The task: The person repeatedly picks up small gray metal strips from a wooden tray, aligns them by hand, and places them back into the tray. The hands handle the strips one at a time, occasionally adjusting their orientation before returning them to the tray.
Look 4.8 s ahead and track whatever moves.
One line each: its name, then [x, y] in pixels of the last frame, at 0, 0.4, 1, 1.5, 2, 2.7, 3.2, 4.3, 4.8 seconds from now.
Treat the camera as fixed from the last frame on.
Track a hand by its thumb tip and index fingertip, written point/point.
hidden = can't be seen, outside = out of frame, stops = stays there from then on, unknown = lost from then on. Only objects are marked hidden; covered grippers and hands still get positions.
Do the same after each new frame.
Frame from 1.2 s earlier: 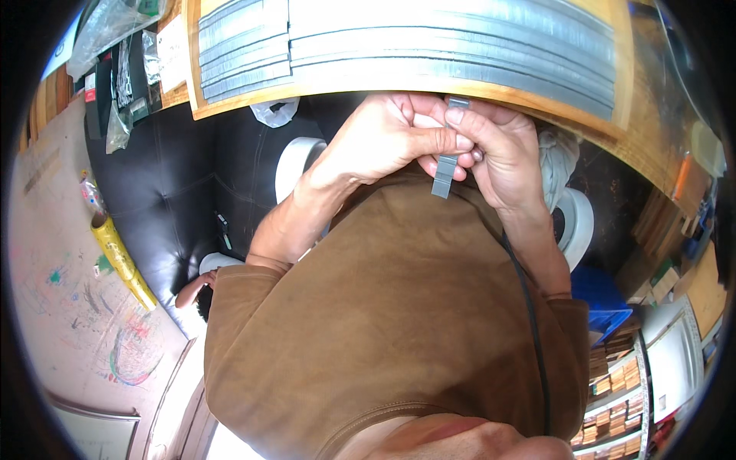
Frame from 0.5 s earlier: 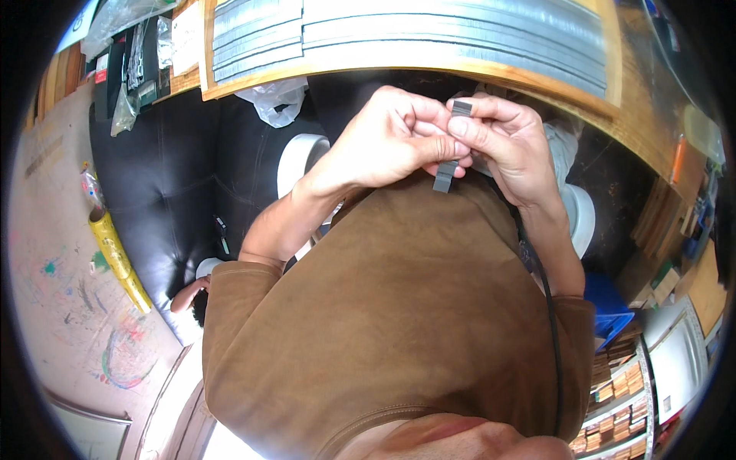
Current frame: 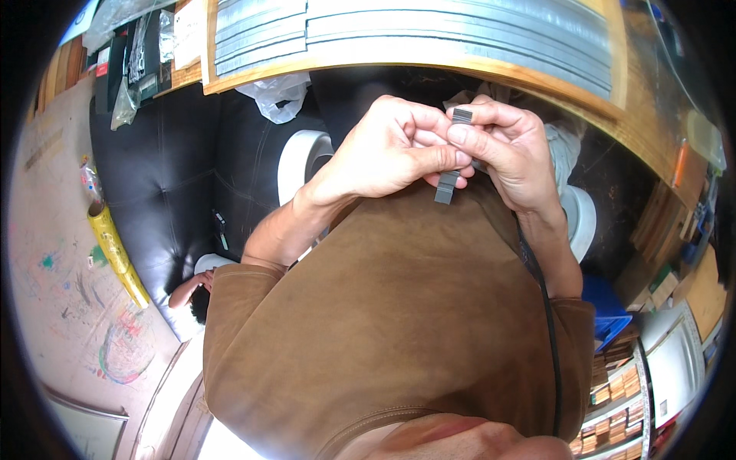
small gray metal strip: [453, 156] [451, 158] [450, 157] [451, 156] [449, 157] [449, 156] [449, 160] outside hidden
left hand: [464, 155]/[471, 146] [462, 155]/[469, 146] [460, 153]/[469, 144] [461, 153]/[468, 147] [461, 153]/[468, 144] [459, 152]/[466, 144] [463, 151]/[467, 152] outside outside

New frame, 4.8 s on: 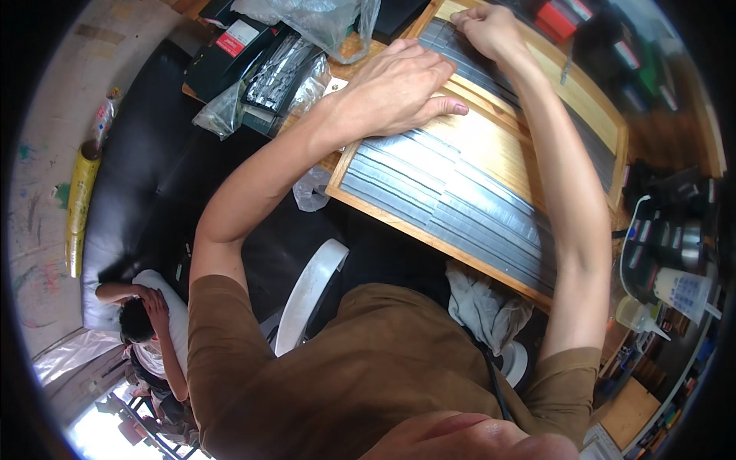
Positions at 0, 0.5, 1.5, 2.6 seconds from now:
left hand: [463, 109]/[447, 68] [464, 98]/[443, 63] [433, 61]/[423, 54] [419, 178]/[418, 122]
right hand: [462, 19]/[462, 26] [439, 23]/[437, 40] [475, 47]/[481, 69] [445, 149]/[448, 160]

